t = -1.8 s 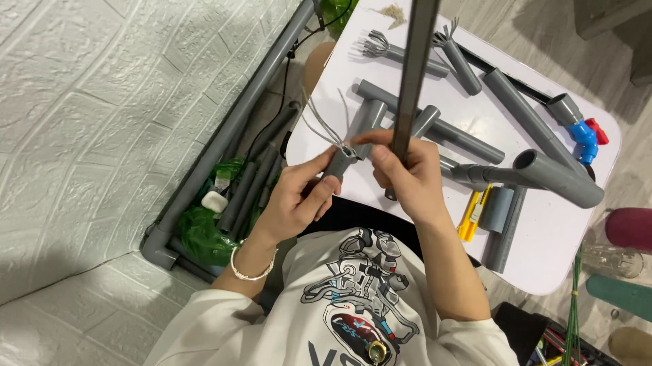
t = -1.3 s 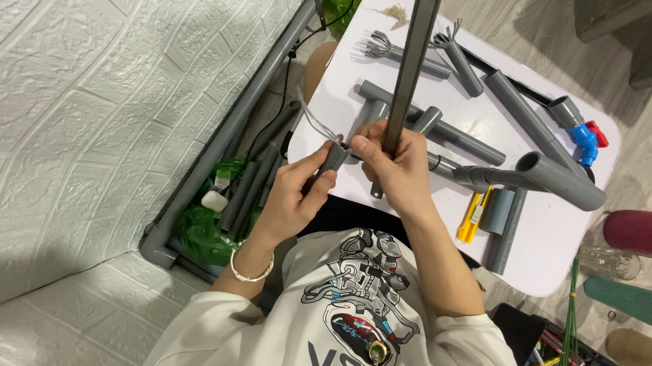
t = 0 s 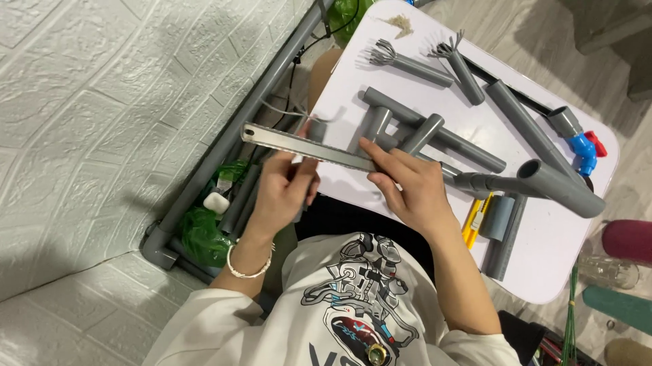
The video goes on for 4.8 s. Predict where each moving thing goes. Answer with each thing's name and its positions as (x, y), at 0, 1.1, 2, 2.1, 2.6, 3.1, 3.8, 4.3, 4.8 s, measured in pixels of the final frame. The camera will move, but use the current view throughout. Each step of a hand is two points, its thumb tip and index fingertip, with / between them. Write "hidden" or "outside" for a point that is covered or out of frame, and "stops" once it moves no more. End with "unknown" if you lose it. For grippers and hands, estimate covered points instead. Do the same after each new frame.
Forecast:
metal hacksaw blade: (341, 158) (381, 159) (357, 146) (361, 149) (362, 146) (365, 159) (357, 153) (364, 155) (342, 142)
short gray PVC pipe with three long thin strips: (307, 168) (338, 170) (342, 170) (342, 170) (343, 169) (328, 169) (330, 169) (319, 161) (337, 168)
left hand: (312, 158)/(312, 123) (348, 167)/(349, 177) (356, 159)/(355, 163) (355, 162)/(353, 176) (360, 158)/(361, 166) (346, 153)/(348, 155) (348, 159)/(341, 163) (336, 155)/(328, 170) (354, 157)/(349, 176)
right hand: (368, 174)/(360, 143) (400, 174)/(402, 143) (383, 161)/(388, 130) (385, 165)/(391, 134) (385, 162)/(390, 131) (386, 173)/(391, 144) (380, 166)/(386, 139) (382, 168)/(392, 143) (370, 160)/(377, 131)

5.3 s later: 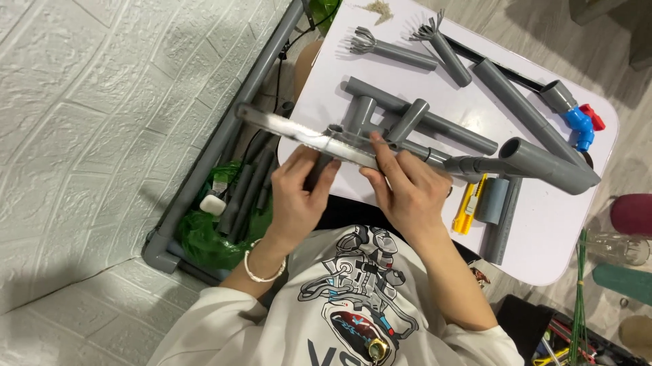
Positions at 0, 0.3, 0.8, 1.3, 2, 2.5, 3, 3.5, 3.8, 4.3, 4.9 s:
metal hacksaw blade: (338, 148) (321, 136) (298, 126) (307, 137) (311, 159) (301, 164) (327, 161) (314, 149) (308, 148) (335, 156) (365, 198)
short gray PVC pipe with three long thin strips: (321, 166) (322, 163) (311, 158) (322, 163) (320, 176) (315, 181) (307, 167) (322, 171) (318, 171) (298, 172) (295, 155)
left hand: (340, 156)/(332, 171) (338, 153)/(336, 165) (322, 147)/(315, 129) (318, 163)/(333, 143) (329, 172)/(323, 139) (321, 176)/(330, 144) (296, 156)/(315, 127) (323, 166)/(331, 130) (319, 165)/(329, 132) (280, 157)/(307, 143) (301, 154)/(295, 121)
right hand: (364, 163)/(369, 133) (349, 152)/(357, 125) (329, 146)/(337, 113) (342, 157)/(344, 126) (344, 179)/(343, 145) (345, 183)/(356, 142) (358, 175)/(366, 144) (349, 168)/(360, 132) (343, 166)/(353, 131) (366, 173)/(376, 142) (381, 218)/(374, 191)

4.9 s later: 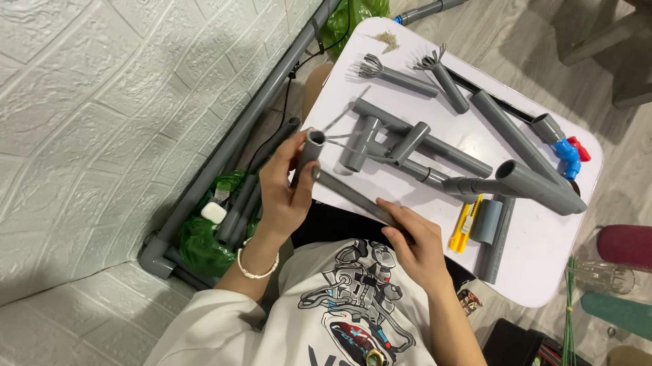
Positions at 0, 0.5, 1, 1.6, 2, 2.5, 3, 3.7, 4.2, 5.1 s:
metal hacksaw blade: (369, 206) (411, 190) (479, 262) (380, 205) (342, 179) (338, 166) (340, 163) (339, 159) stops
short gray PVC pipe with three long thin strips: (307, 161) (303, 144) (330, 122) (294, 141) (294, 153) (300, 147) (302, 143) (303, 141) stops
left hand: (312, 160)/(309, 129) (310, 141)/(310, 113) (331, 131)/(340, 95) (299, 148)/(298, 125) (306, 153)/(307, 141) (310, 149)/(312, 139) (309, 148)/(312, 137) (317, 146)/(318, 133) stops
right hand: (384, 225)/(377, 200) (421, 225)/(397, 214) (481, 290)/(458, 279) (396, 237)/(390, 221) (364, 208)/(349, 172) (359, 210)/(346, 167) (359, 209)/(348, 165) (357, 204)/(354, 164) (357, 204)/(352, 164) (351, 201)/(348, 165)

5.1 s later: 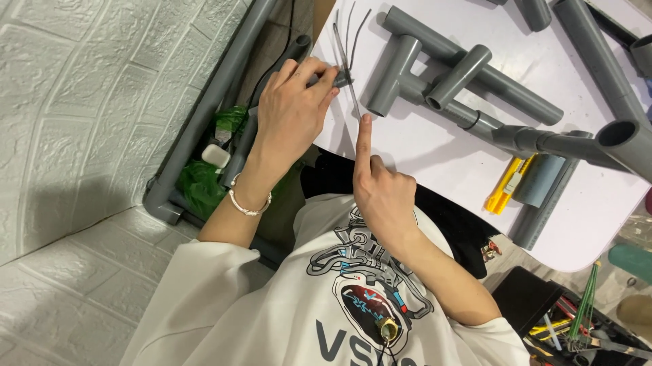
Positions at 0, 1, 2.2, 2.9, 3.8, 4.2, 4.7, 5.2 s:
right hand: (371, 160)/(371, 116) (375, 162)/(375, 118) (377, 165)/(374, 119) (376, 158)/(386, 115) (373, 163)/(381, 115) (377, 157)/(384, 116) (377, 160)/(380, 118) (379, 161)/(375, 113)

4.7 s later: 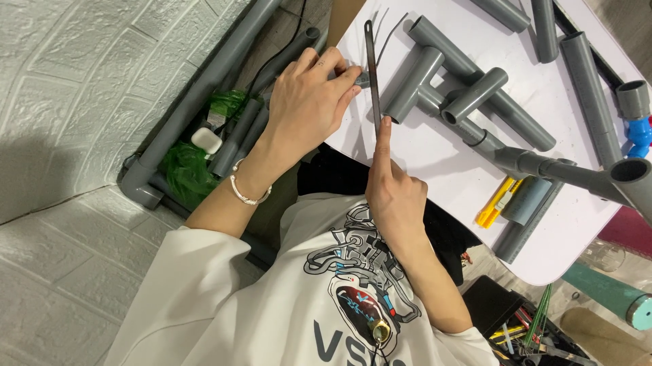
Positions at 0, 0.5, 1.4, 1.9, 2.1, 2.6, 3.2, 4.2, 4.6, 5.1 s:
metal hacksaw blade: (376, 106) (373, 100) (373, 83) (371, 90) (370, 88) (370, 85) (370, 90) (368, 86) (369, 87) (366, 81)
right hand: (383, 161)/(393, 120) (383, 162)/(389, 114) (381, 148)/(389, 96) (381, 153)/(386, 104) (381, 153)/(384, 101) (378, 145)/(383, 98) (382, 154)/(383, 105) (377, 149)/(380, 102) stops

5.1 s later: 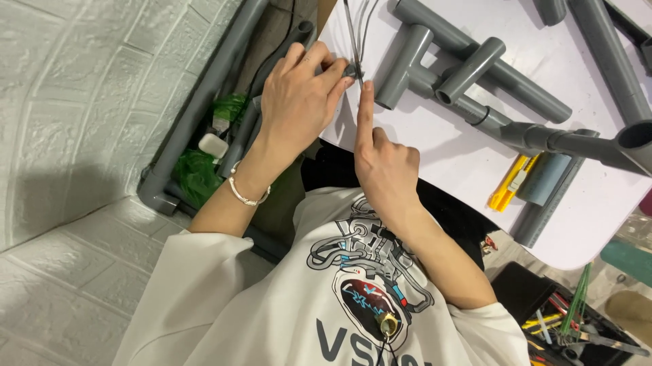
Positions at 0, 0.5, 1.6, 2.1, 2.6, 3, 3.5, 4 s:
metal hacksaw blade: (358, 69) (357, 77) (359, 86) (359, 84) (360, 73) stops
right hand: (375, 136)/(374, 85) (373, 139)/(373, 90) (374, 158)/(367, 97) (375, 159)/(368, 97) (376, 142)/(369, 87) (374, 139)/(380, 90) stops

